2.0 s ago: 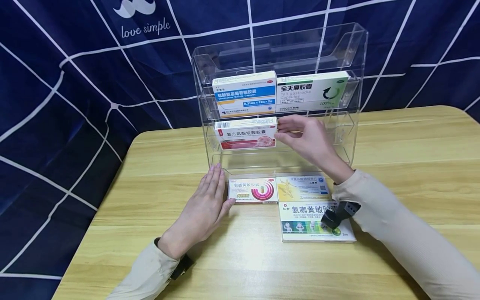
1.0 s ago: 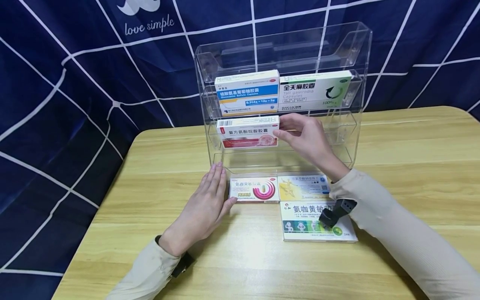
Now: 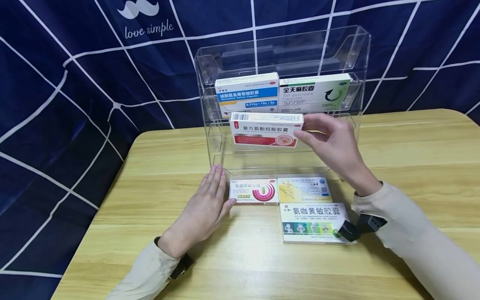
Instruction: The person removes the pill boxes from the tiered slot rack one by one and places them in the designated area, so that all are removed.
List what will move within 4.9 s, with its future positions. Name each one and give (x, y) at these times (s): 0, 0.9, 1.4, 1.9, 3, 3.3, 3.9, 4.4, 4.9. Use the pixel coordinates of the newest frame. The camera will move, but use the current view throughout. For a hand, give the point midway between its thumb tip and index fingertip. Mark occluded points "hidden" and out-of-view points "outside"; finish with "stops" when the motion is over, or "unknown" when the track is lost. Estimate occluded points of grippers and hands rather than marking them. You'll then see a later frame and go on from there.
red and white pill box: (266, 131) (271, 135) (269, 138) (268, 140) (272, 154) (276, 167) (270, 195) (263, 201) (254, 213)
right hand: (306, 125) (311, 130) (309, 133) (308, 134) (312, 149) (317, 159) (306, 182) (297, 189) (286, 199)

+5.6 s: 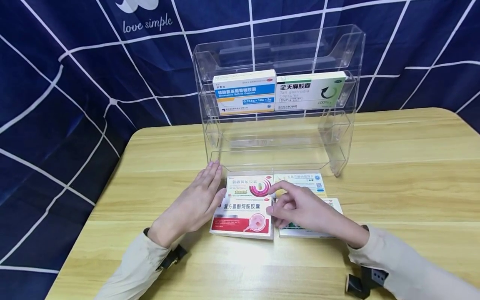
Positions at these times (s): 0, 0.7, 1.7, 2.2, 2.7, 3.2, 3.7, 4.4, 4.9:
right hand: (274, 204) (253, 231) (251, 226) (253, 226) (253, 226) (254, 226) (256, 225) (266, 208) (311, 147)

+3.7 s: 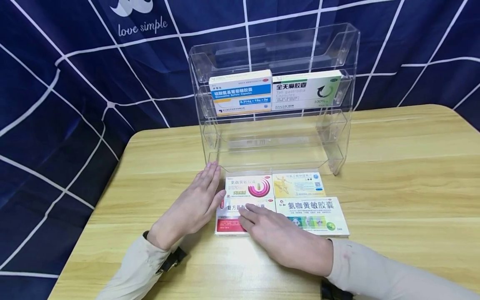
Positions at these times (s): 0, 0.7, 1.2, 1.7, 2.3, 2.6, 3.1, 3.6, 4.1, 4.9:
white and green pill box with circular arrow: (305, 91) (305, 91) (305, 91) (305, 91) (306, 91) (306, 91) (305, 89) (310, 82) (321, 74) (323, 119)
right hand: (255, 225) (264, 208) (308, 146) (336, 99) (341, 78) (339, 74) (340, 78) (349, 68) (365, 58) (365, 103)

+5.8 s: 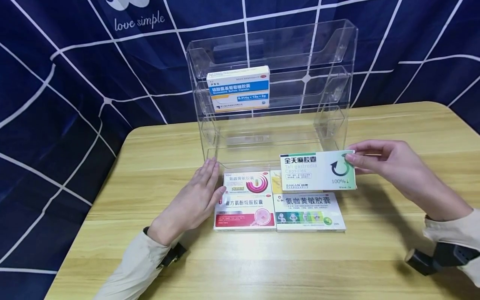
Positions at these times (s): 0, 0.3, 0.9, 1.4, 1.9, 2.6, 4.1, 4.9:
white and green pill box with circular arrow: (318, 171) (318, 188) (321, 193) (321, 196) (321, 205) (319, 224) (314, 252) (314, 250)
right hand: (356, 155) (356, 171) (359, 180) (359, 184) (361, 192) (358, 208) (321, 269) (314, 281)

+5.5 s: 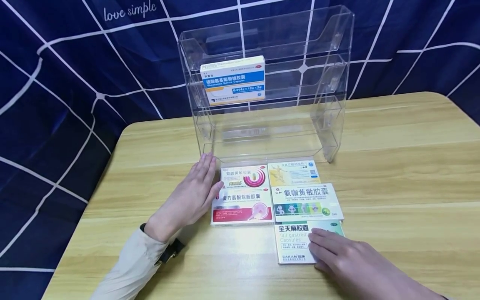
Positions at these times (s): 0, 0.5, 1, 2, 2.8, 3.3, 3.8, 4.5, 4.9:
blue, white and orange pill box: (233, 81) (233, 81) (233, 81) (233, 81) (237, 69) (254, 77) (263, 93) (271, 109) (272, 111)
right hand: (314, 261) (319, 182) (304, 117) (271, 71) (274, 61) (292, 72) (302, 91) (308, 107) (310, 110)

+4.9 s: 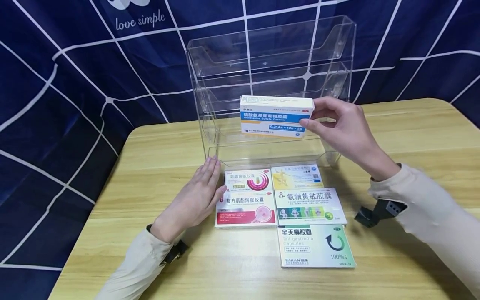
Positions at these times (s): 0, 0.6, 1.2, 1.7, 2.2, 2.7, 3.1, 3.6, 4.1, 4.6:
blue, white and orange pill box: (275, 117) (272, 121) (270, 131) (273, 150) (274, 164) (270, 177) (268, 184) (265, 195) (260, 215) (250, 246)
right hand: (312, 115) (307, 121) (304, 131) (308, 150) (310, 162) (305, 173) (304, 179) (301, 188) (294, 203) (281, 233)

